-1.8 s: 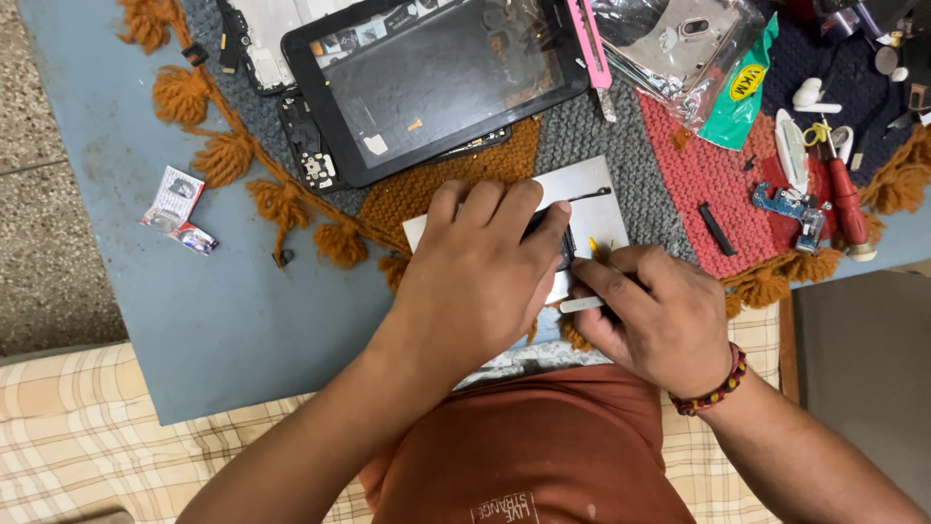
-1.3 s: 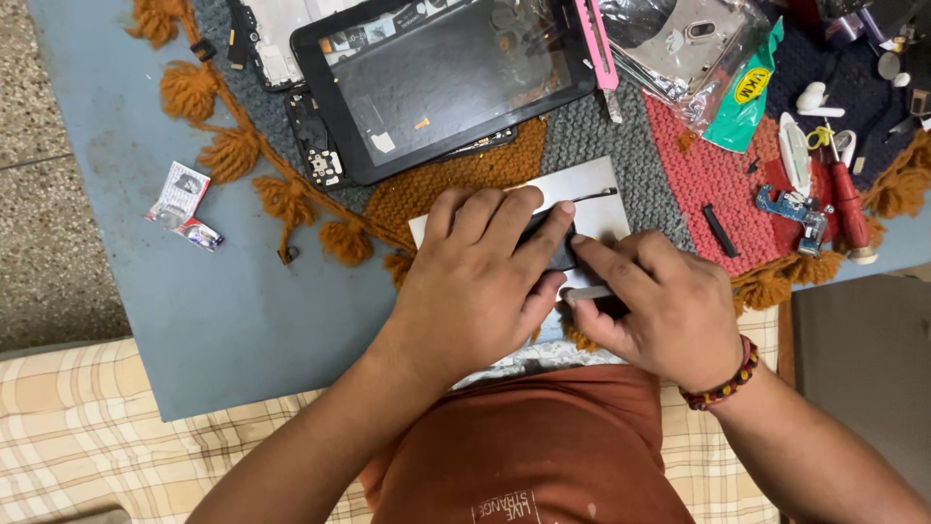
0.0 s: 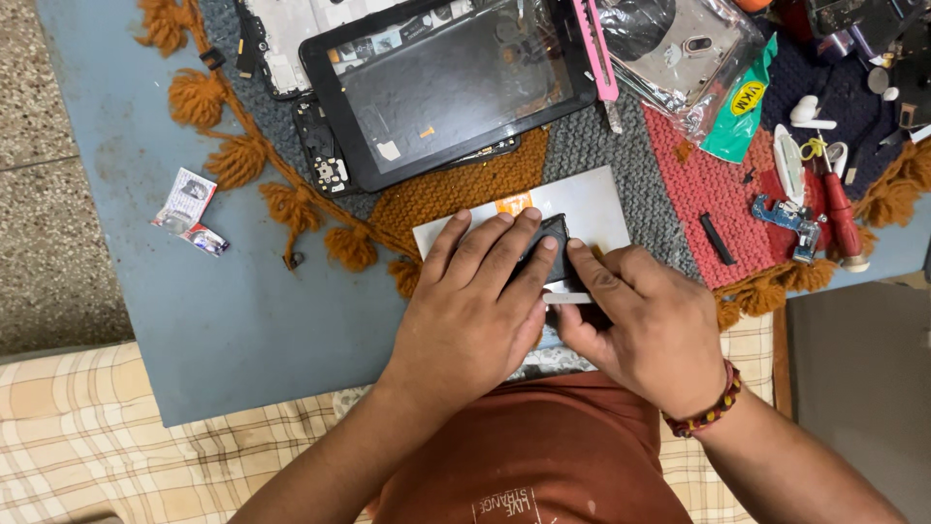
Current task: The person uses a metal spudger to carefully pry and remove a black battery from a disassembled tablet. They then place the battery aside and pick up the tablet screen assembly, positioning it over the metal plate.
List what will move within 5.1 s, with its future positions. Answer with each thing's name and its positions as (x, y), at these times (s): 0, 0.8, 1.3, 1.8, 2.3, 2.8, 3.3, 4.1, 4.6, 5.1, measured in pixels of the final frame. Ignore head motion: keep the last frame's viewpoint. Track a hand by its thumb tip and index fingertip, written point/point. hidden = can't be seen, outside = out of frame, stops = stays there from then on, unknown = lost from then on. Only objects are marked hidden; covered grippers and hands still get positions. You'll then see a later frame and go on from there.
metal tweezers: (582, 298) (595, 298) (606, 297) (607, 311) (610, 308) (608, 316) (608, 312) (607, 311) (611, 296) (610, 291)
right hand: (562, 307)/(575, 250) (569, 300)/(580, 238) (583, 297)/(580, 244) (588, 292)/(589, 265) (584, 296)/(589, 275) (585, 292)/(586, 273) (586, 289)/(585, 266) (582, 290)/(582, 260) (575, 292)/(582, 249) (575, 291)/(577, 226)

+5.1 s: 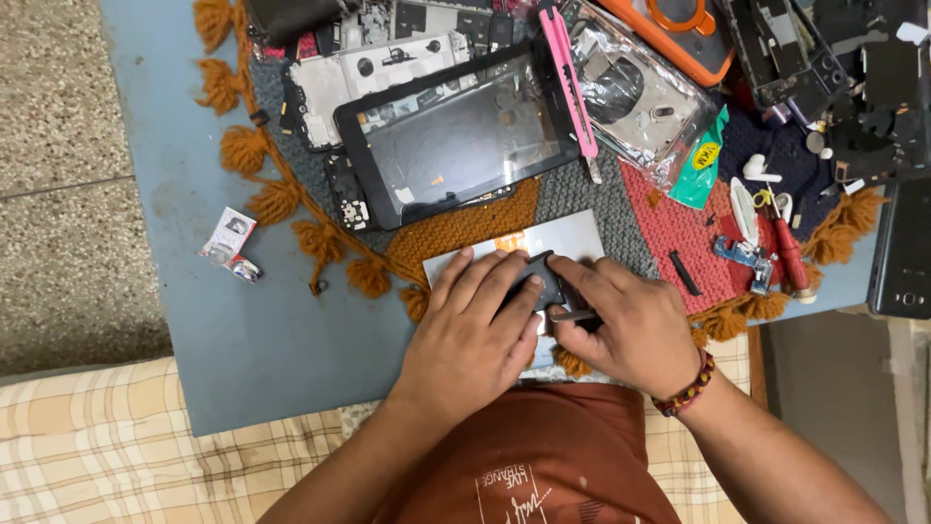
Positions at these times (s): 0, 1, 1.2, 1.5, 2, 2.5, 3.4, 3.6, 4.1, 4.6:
metal tweezers: (585, 314) (575, 310) (586, 307) (621, 313) (679, 322) (654, 368) (629, 372) (643, 354) (622, 364) (610, 358)
small yellow tape strip: (582, 288) (582, 288) (582, 288) (582, 288) (582, 288) (582, 288) (580, 288) (598, 269) (566, 276) (552, 274)
left hand: (534, 325)/(532, 281) (531, 318)/(519, 264) stops
right hand: (556, 315)/(556, 260) (548, 316)/(552, 252) (559, 319)/(562, 254) (637, 303)/(651, 258) (692, 301)/(650, 302) (633, 357)/(664, 360) (604, 362)/(628, 375) (621, 348)/(646, 366) (596, 353)/(623, 368) (586, 345)/(611, 361)

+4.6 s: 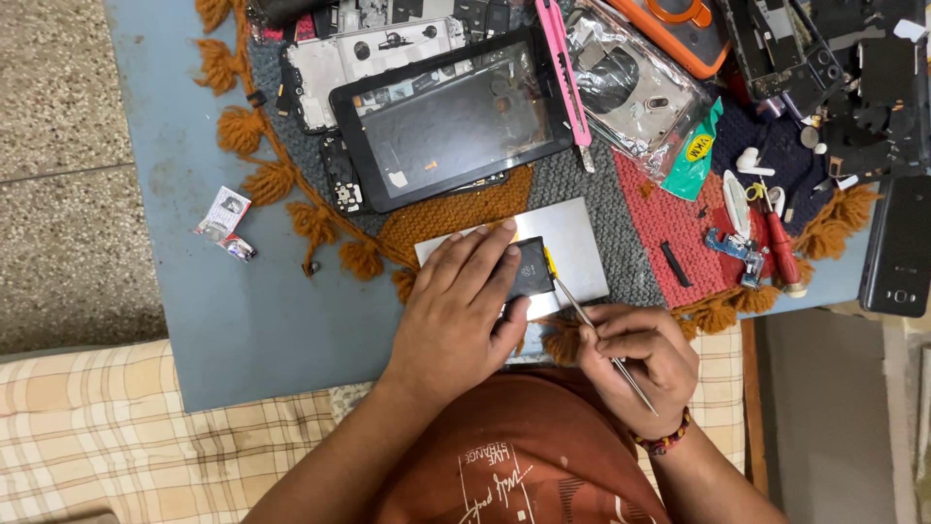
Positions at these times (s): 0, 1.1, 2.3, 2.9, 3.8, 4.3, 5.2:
metal tweezers: (605, 346) (602, 341) (590, 333) (575, 346) (703, 289) (700, 270) (693, 277)
black plastic battery end cap: (675, 263) (675, 263) (675, 263) (675, 263) (675, 263) (679, 250) (626, 268)
left hand: (522, 302)/(510, 253) (522, 290)/(539, 248) (525, 288)/(538, 247) (521, 288)/(538, 243) (523, 294)/(539, 248) (538, 300)/(537, 249) (513, 313)/(503, 254)
right hand: (581, 333)/(606, 349) (577, 328)/(602, 345) (583, 312)/(563, 264) (574, 308)/(561, 249) (699, 275)/(696, 263) (678, 261)/(688, 249) (634, 282)/(630, 268)

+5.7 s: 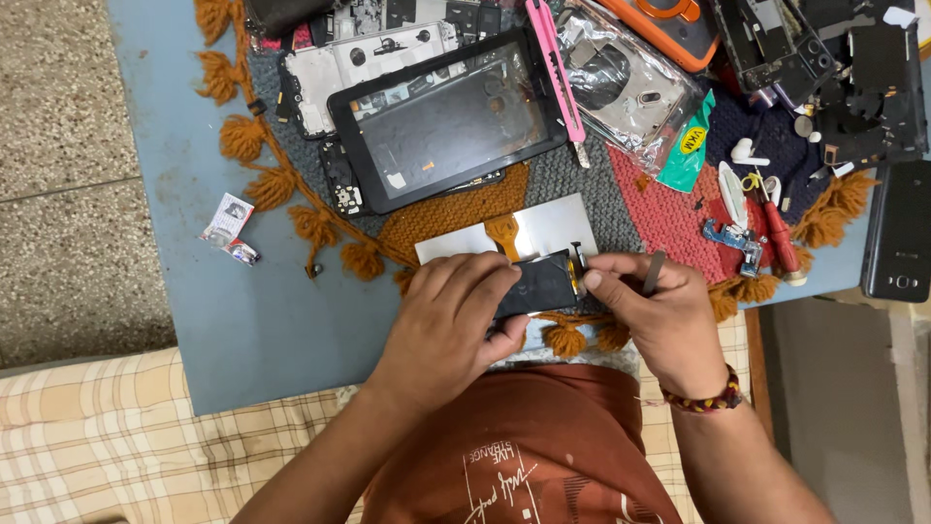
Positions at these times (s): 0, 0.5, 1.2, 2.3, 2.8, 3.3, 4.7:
metal tweezers: (652, 277) (644, 280) (641, 284) (640, 281) (638, 268) (629, 271) (623, 280)
left hand: (521, 323)/(510, 270) (521, 324)/(511, 271) (522, 324)/(509, 278) (525, 331)/(511, 287) (524, 331)/(512, 292) stops
right hand: (594, 280)/(590, 267) (588, 287)/(582, 273) (584, 291)/(579, 278) (592, 289)/(583, 277) (590, 292)/(586, 281) (573, 298)/(580, 282) (580, 285)/(571, 284)

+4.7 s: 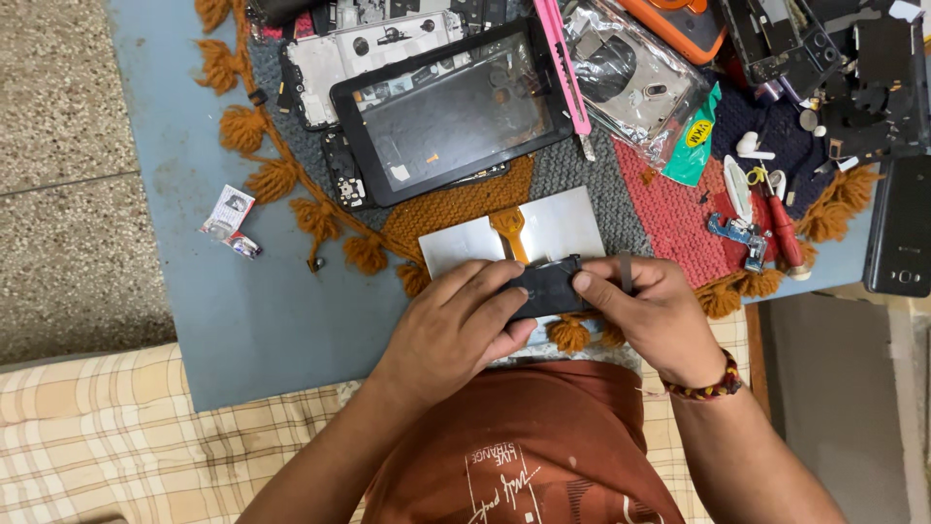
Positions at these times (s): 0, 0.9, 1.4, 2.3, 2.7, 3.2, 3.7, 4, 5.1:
black phone battery: (535, 290) (526, 298) (545, 305) (660, 207) (660, 209) (660, 214) (691, 240) stops
metal tweezers: (627, 277) (627, 306) (625, 310) (748, 230) (743, 221) (727, 201) (755, 234) stops
silver-backed LCD panel: (515, 256) (515, 256) (515, 256) (515, 256) (515, 256) (515, 256) (515, 256) (527, 265) (618, 251)
black tablet frame with touch glass: (451, 114) (451, 114) (451, 114) (451, 114) (451, 114) (451, 114) (451, 114) (469, 110) (423, 195)
left hand: (529, 328)/(518, 291) (504, 311)/(488, 275) (518, 329)/(507, 291) (574, 403)/(576, 355) (569, 360)/(576, 323) (462, 254)/(458, 196) (453, 205)/(442, 56) (448, 204)/(444, 43) (357, 239)/(436, 154)
right hand: (584, 282)/(574, 281) (593, 294)/(585, 275) (617, 303)/(614, 294) (717, 233)/(735, 207) (713, 224)/(738, 198) (717, 217)/(739, 192) (566, 322)/(558, 240) (569, 320)/(556, 206) (693, 267)/(678, 244)

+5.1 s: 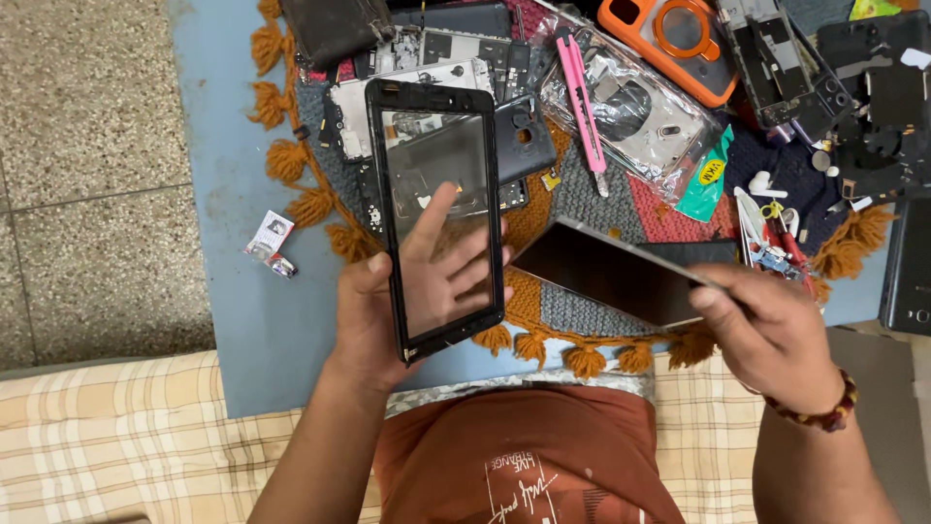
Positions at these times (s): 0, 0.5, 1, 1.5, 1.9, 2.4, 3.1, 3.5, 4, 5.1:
silver-backed LCD panel: (623, 277) (669, 154) (566, 254) (618, 236) (594, 252) (511, 275) (507, 276) (501, 272) (509, 277) (518, 277)
black tablet frame with touch glass: (439, 218) (437, 224) (488, 258) (489, 242) (495, 258) (502, 265) (502, 267) (494, 267) (503, 270) (509, 274)
left hand: (378, 257)/(452, 182) (380, 263)/(458, 194) (465, 276)/(522, 237) (455, 263)/(504, 223) (469, 275)/(494, 222) (469, 291)/(522, 271) (458, 299)/(522, 264) (459, 300)/(526, 251) (460, 304)/(526, 256) (476, 321)/(474, 268)
right hand: (698, 295)/(684, 272) (706, 211)/(685, 186) (597, 324)/(594, 271) (633, 310)/(637, 254) (631, 321)/(639, 275) (519, 360)/(514, 303) (499, 355)/(516, 288) (497, 348)/(536, 273) (521, 342)/(543, 281) (566, 373)/(564, 257)

